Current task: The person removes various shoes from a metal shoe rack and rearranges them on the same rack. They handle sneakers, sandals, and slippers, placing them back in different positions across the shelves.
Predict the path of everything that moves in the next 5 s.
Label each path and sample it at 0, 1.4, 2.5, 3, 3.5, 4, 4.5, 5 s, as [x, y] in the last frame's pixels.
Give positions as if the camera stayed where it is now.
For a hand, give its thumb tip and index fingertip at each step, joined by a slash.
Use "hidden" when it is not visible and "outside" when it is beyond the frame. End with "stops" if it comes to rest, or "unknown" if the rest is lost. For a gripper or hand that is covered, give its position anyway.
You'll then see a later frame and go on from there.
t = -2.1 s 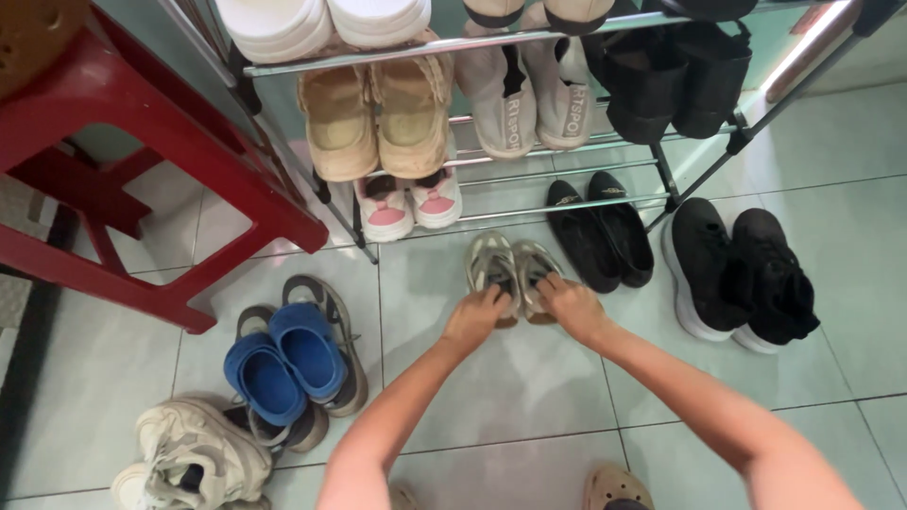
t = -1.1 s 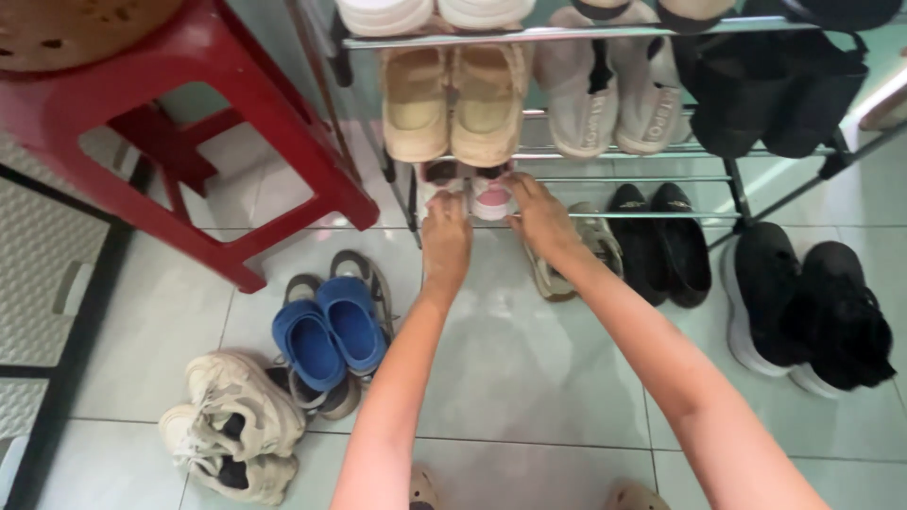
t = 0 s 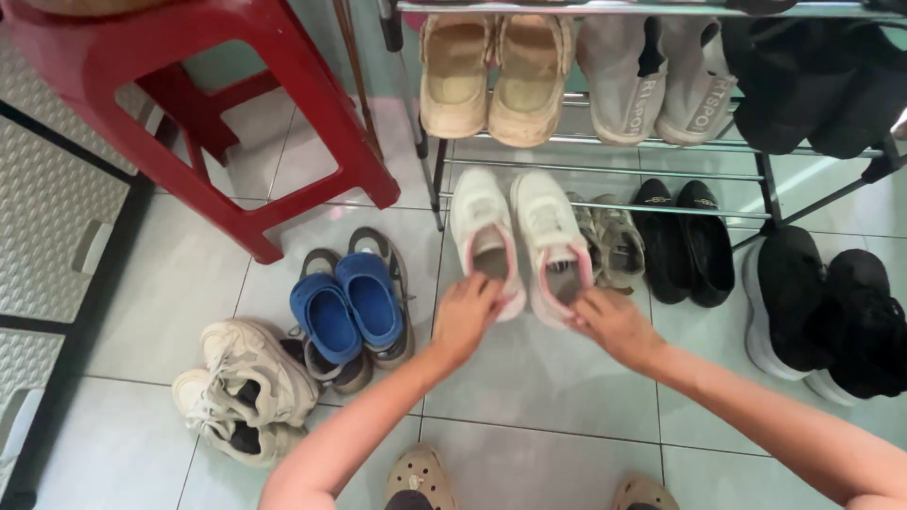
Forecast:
white and pink sneaker: [486, 241] [480, 269] stops
white and pink sneaker: [551, 244] [537, 274] stops
tan woven sandal: [455, 76] [459, 68] [477, 250] [470, 158] [457, 138] [459, 146] stops
tan woven sandal: [529, 79] [535, 73] [558, 250] [537, 164] [516, 138] stops
grey fabric slip-on shoe: [621, 79] [621, 79] [621, 79] [621, 79] [621, 79] [621, 79] [619, 60] [611, 82]
left hand: [502, 304]/[498, 289] [478, 126]/[474, 87] [484, 331]/[495, 297] [476, 218]/[484, 190] [468, 201]/[467, 171] [525, 210]/[523, 174] [669, 93]/[640, 71] [647, 138]/[639, 118]
right hand: [574, 324]/[578, 312] [518, 154]/[521, 103] [571, 342]/[557, 311] [540, 241]/[532, 210] [511, 206]/[507, 176] [533, 205]/[549, 181] [688, 107]/[717, 93] [731, 138]/[738, 120]

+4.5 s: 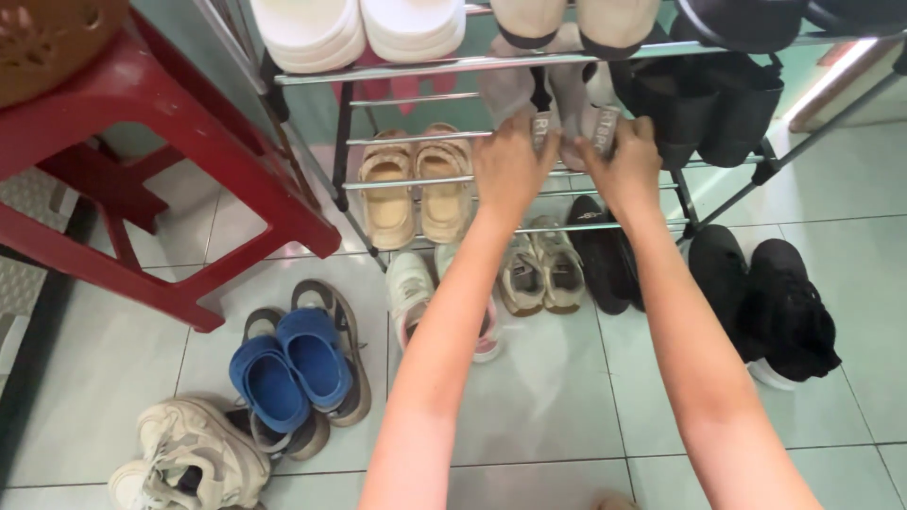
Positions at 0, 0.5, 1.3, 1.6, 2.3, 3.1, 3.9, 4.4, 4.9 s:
grey fabric slip-on shoe: [516, 99] [510, 122] [547, 291] [556, 297] [504, 166] [503, 177] stops
grey fabric slip-on shoe: [584, 102] [582, 121] [632, 256] [628, 273] [588, 176] [552, 166] [580, 163] stops
black strap shoe: [672, 108] [672, 108] [672, 108] [672, 108] [672, 108] [672, 108] [660, 87] [649, 175] [610, 261]
black strap shoe: [740, 106] [740, 106] [740, 106] [740, 106] [740, 106] [740, 106] [733, 107] [751, 161] [712, 254]
left hand: [557, 130]/[528, 113] [544, 175]/[532, 158] [542, 365]/[536, 349] [538, 330]/[535, 316] [519, 199]/[516, 192] [520, 212]/[506, 201] [696, 140]/[695, 77] [644, 296]/[646, 268] [603, 354]/[603, 331]
right hand: [581, 140]/[605, 124] [620, 167]/[623, 150] [696, 324]/[696, 304] [699, 328]/[696, 309] [613, 218]/[617, 199] [563, 212]/[570, 195] [733, 130]/[761, 90] [766, 264]/[793, 244] [724, 345]/[739, 327]

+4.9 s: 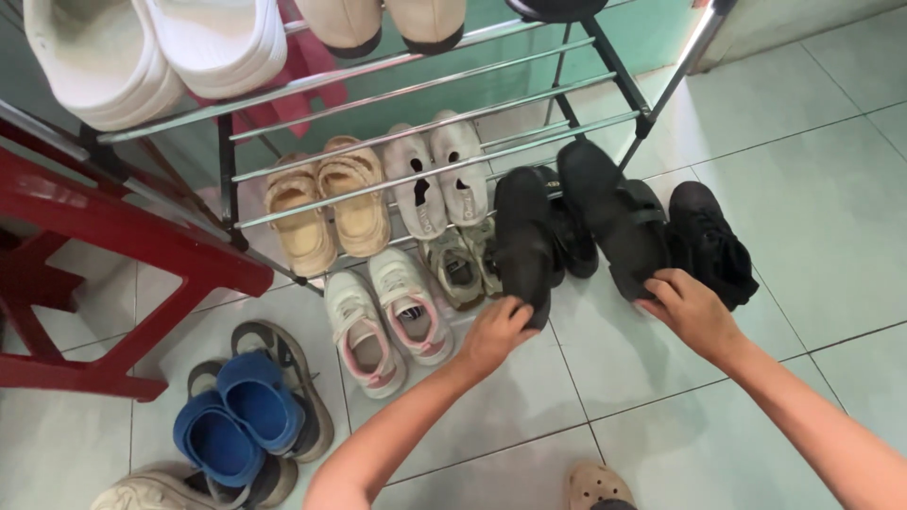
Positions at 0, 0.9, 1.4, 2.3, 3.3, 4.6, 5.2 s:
black strap shoe: [523, 244] [507, 138] [517, 183] stops
black strap shoe: [615, 217] [555, 123] [570, 164] stops
black slide slipper: [556, 10] [556, 10] [556, 10] [572, 51] [500, 90] hidden [500, 81]
black slide slipper: hidden outside outside [695, 21] [597, 51] [581, 57] [581, 57]
beige ballet flat: [343, 27] [343, 27] [343, 27] [343, 27] [343, 27] outside [354, 2]
beige ballet flat: [428, 24] [428, 24] [428, 24] [428, 24] [428, 24] outside [459, 45]
left hand: [535, 335]/[529, 313] [541, 195]/[530, 165] [598, 104]/[587, 63] [566, 183]/[595, 157] [514, 174]/[519, 139] [383, 28]/outside [406, 66]/[336, 1]
right hand: [639, 303]/[648, 283] [560, 175]/[563, 147] [649, 50]/outside [695, 130]/[714, 105] [617, 137]/[617, 100] [396, 36]/outside [452, 135]/[503, 84]

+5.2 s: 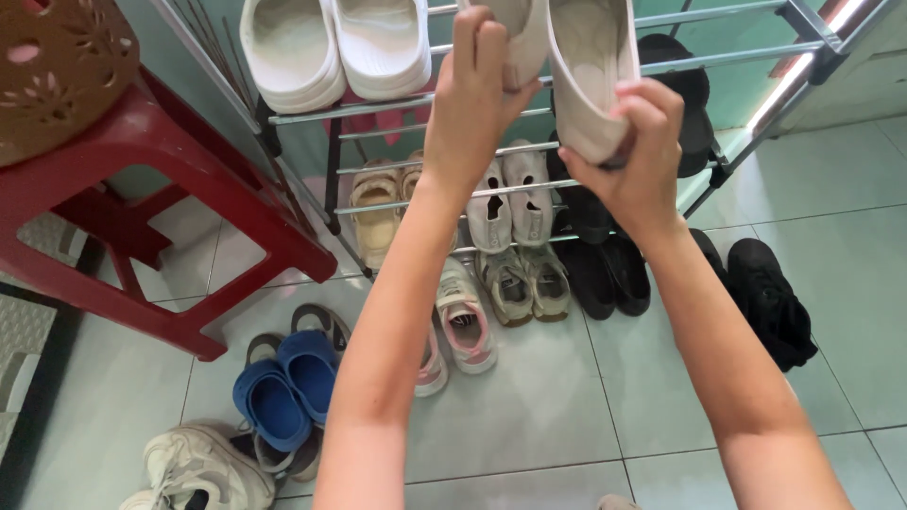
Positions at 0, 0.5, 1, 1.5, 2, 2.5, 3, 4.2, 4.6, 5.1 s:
beige ballet flat: [513, 35] [561, 150] [492, 228] [456, 169] [475, 124] [455, 135] stops
beige ballet flat: [592, 78] [594, 273] [550, 172] [529, 125] [531, 118] [507, 128] stops
white clog: [291, 51] [291, 51] [291, 51] [291, 51] [291, 51] [291, 51] [307, 56] [342, 247] [318, 176] [315, 142]
white clog: [383, 45] [383, 45] [383, 45] [383, 45] [383, 45] [383, 45] [399, 45] [450, 213] [418, 139] [404, 120]
left hand: [534, 90]/[501, 33] [549, 287]/[536, 268] [492, 329]/[481, 320] [486, 243]/[466, 213] [508, 192]/[490, 158] [440, 164]/[405, 131] [327, 100]/[313, 72] [386, 322]/[391, 302] [377, 223]/[362, 205] [363, 201]/[357, 186]
right hand: [562, 152]/[623, 114] [575, 350]/[612, 346] [543, 254]/[570, 222] [522, 186]/[550, 145] [528, 187]/[552, 149] [470, 152]/[489, 108] [405, 95]/[391, 65] [493, 298]/[474, 290] [444, 211]/[436, 192] [418, 191]/[407, 174]

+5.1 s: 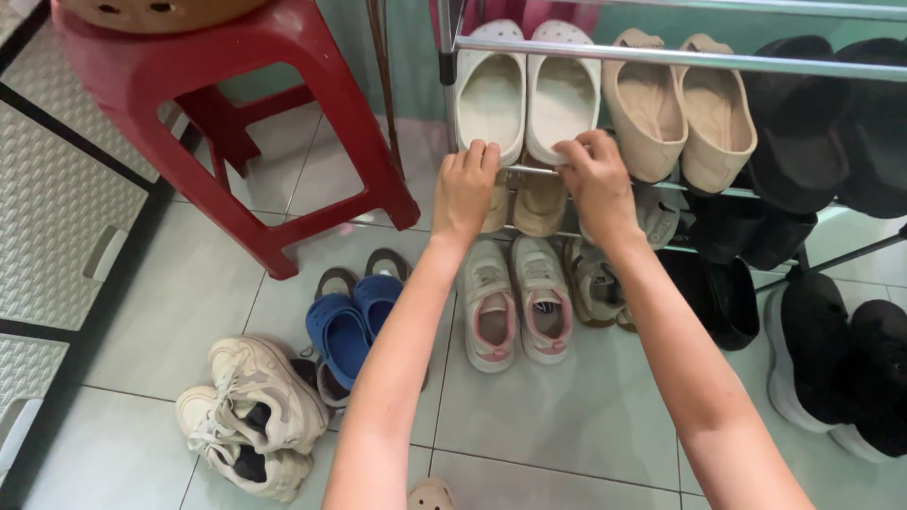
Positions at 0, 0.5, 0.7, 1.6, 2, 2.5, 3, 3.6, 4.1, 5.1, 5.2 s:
beige gum-sole sneaker: [592, 283] [592, 283] [592, 283] [592, 283] [592, 283] [592, 283] [592, 283] [592, 283] [592, 283] [592, 283] [610, 289]
beige gum-sole sneaker: [626, 315] [626, 315] [626, 315] [626, 315] [626, 315] [626, 315] [626, 315] [626, 315] [626, 315] [626, 315] [666, 300]
white and pink sneaker: [489, 306] [489, 306] [489, 306] [488, 298] [508, 314] [605, 120] [559, 25] [555, 4] [546, 2] [557, 15] [557, 15]
white and pink sneaker: [543, 299] [543, 299] [543, 299] [543, 300] [573, 336] [603, 353] [757, 307] [695, 28] [622, 4] [660, 27] [660, 27]
white clog: [490, 93] [499, 119] stops
white clog: [563, 91] [565, 116] stops
left hand: [493, 168]/[493, 151] [490, 215]/[482, 190] [488, 282]/[484, 267] [502, 345]/[496, 329] [499, 362]/[488, 336] [590, 186]/[574, 135] [546, 15]/outside outside [540, 19]/outside [589, 329]/[605, 304] [594, 328]/[609, 304]
right hand: [561, 172]/[558, 151] [566, 190]/[572, 167] [547, 254]/[549, 234] [551, 343]/[554, 332] [569, 352]/[579, 318] [606, 379]/[614, 327] [833, 376]/[869, 304] [672, 67]/[752, 8] [612, 2]/outside [647, 348]/[644, 311] [644, 344]/[642, 310]

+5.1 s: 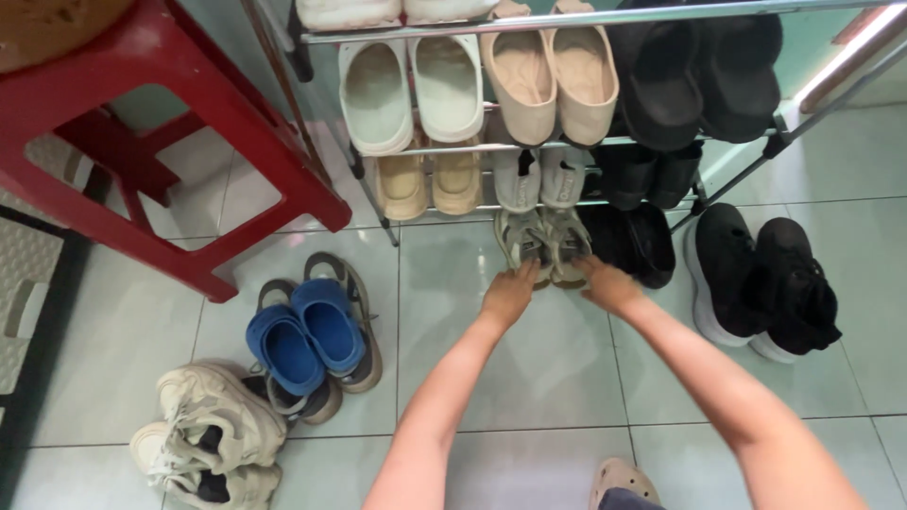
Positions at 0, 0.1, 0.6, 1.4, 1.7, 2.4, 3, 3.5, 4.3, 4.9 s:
beige gum-sole sneaker: [523, 245] [526, 244] [532, 255] [737, 188] [687, 8] outside outside stops
beige gum-sole sneaker: [567, 245] [568, 244] [582, 267] [805, 250] [827, 219] [832, 89] outside outside outside outside
pair of black flats: [631, 242] [631, 242] [631, 242] [631, 242] [631, 242] [631, 242] [631, 242] [631, 242] [631, 242] [655, 255]
left hand: [525, 287]/[535, 260] [530, 285]/[540, 260] [534, 297]/[536, 283] [629, 234]/[621, 197] [639, 37]/outside outside [574, 41]/outside [585, 125]/[586, 81] [590, 292]/[598, 283] [568, 311]/[571, 295]
right hand: [581, 294]/[574, 260] [578, 290]/[572, 259] [578, 285]/[580, 266] [799, 245]/[816, 215] [842, 236]/[860, 199] [886, 121]/outside outside outside [619, 301]/[616, 264] [663, 275]/[688, 254]

